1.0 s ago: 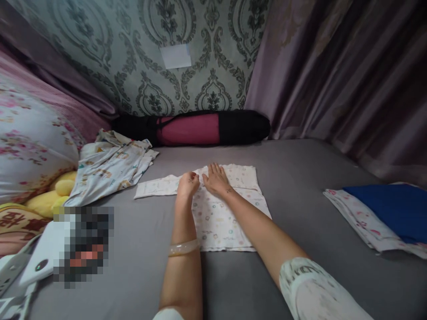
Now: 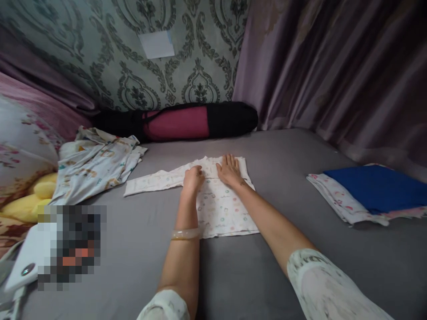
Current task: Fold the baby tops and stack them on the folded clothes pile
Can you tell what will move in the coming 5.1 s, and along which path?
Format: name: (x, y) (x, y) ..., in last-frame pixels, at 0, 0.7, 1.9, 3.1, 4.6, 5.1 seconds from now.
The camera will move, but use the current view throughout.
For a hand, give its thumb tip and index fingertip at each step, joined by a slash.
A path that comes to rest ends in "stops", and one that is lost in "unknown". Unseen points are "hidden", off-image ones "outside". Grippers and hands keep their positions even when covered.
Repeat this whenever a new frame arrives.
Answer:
left hand: (200, 174)/(203, 170) (200, 179)/(204, 180) (189, 170)/(192, 169) (143, 180)/(136, 178) (193, 149)/(190, 142) (181, 167)/(183, 161)
right hand: (217, 164)/(223, 155) (227, 164)/(233, 157) (217, 166)/(222, 157) (197, 168)/(203, 159) (222, 157)/(211, 161) (225, 164)/(220, 160)

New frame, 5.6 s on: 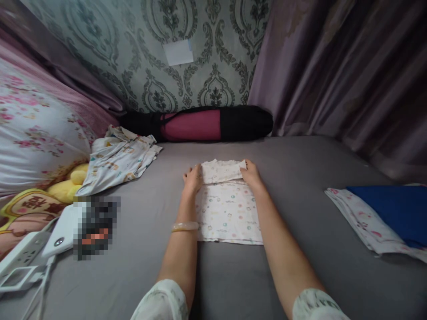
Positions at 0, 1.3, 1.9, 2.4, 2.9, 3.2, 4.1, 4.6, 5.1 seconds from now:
left hand: (199, 178)/(202, 165) (227, 178)/(229, 180) (224, 179)/(225, 181) (219, 172)/(214, 165) (214, 171)/(207, 165) (214, 172)/(206, 165) (215, 172)/(206, 164) (215, 172)/(204, 164) (222, 184)/(212, 173)
right hand: (241, 169)/(240, 160) (246, 171)/(248, 171) (248, 170)/(249, 170) (222, 174)/(221, 166) (227, 172)/(231, 163) (228, 173)/(232, 164) (236, 175)/(237, 165) stops

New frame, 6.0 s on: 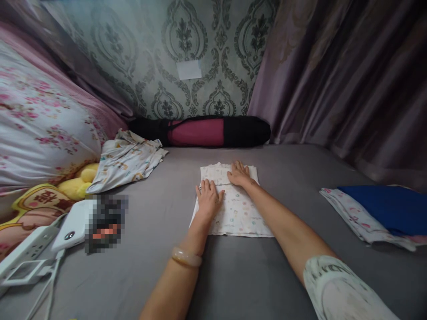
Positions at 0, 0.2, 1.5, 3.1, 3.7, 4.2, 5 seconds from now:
white baby top with pastel print: (232, 199) (231, 199) (230, 200) (233, 203) (233, 204) (237, 208) (235, 197)
left hand: (222, 191)/(212, 182) (222, 192)/(211, 182) (226, 194)/(219, 184) (207, 213)/(199, 197) (193, 226)/(203, 216) (195, 229)/(207, 222) (202, 189)/(206, 186)
right hand: (228, 173)/(231, 164) (217, 172)/(218, 163) (231, 172)/(237, 165) (266, 221)/(260, 209) (278, 227)/(266, 223) (289, 230)/(273, 227) (271, 186)/(264, 180)

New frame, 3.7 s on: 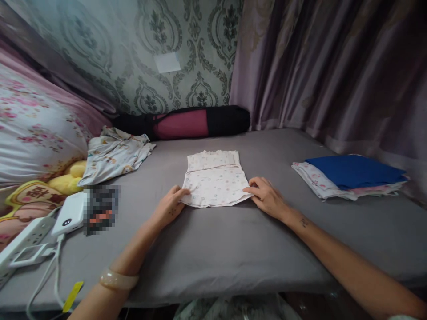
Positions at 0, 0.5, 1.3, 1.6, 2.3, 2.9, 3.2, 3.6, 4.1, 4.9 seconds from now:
left hand: (181, 202)/(190, 194) (181, 201)/(192, 197) (187, 171)/(192, 169) (189, 168)/(192, 166) (191, 163)/(191, 166) (192, 164)/(191, 168) (192, 164)/(190, 168) (192, 163)/(190, 168) (192, 173)/(192, 168) (215, 169)/(213, 163)
right hand: (252, 194)/(243, 192) (259, 193)/(247, 193) (247, 163)/(243, 159) (244, 160)/(241, 158) (243, 158)/(244, 161) (242, 159)/(243, 163) (242, 159)/(244, 163) (246, 158)/(244, 163) (245, 169)/(245, 166) (217, 171)/(215, 163)

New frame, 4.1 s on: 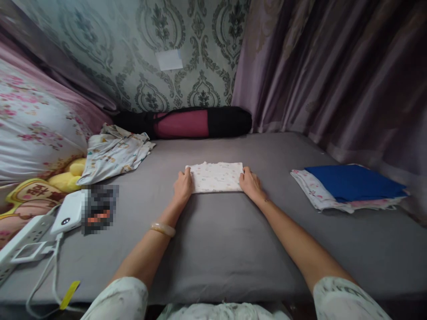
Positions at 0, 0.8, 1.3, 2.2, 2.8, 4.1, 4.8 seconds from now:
left hand: (190, 177)/(190, 171) (213, 174)/(211, 167) (212, 175)/(210, 167) (202, 174)/(194, 168) (199, 173)/(192, 168) (176, 167)/(178, 160) (181, 164)/(184, 159)
right hand: (243, 175)/(243, 171) (215, 176)/(213, 167) (216, 176)/(214, 167) (227, 173)/(233, 165) (231, 172)/(238, 165) (193, 172)/(199, 163) (186, 177)/(187, 166)

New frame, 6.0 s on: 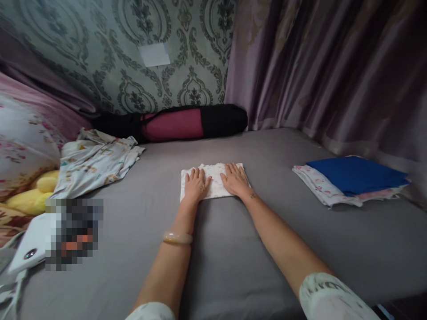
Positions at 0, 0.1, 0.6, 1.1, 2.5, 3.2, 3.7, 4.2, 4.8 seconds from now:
left hand: (210, 179)/(204, 171) (209, 178)/(204, 171) (200, 177)/(195, 171) (195, 174)/(193, 168) (180, 171)/(184, 166) (181, 169)/(183, 164) (206, 178)/(203, 171) (195, 173)/(196, 172) (194, 173)/(193, 173)
right hand: (222, 175)/(226, 165) (223, 174)/(226, 165) (228, 173)/(234, 165) (225, 174)/(230, 166) (201, 179)/(204, 169) (189, 181)/(189, 170) (223, 173)/(225, 165) (237, 168)/(231, 168) (237, 167)/(233, 166)

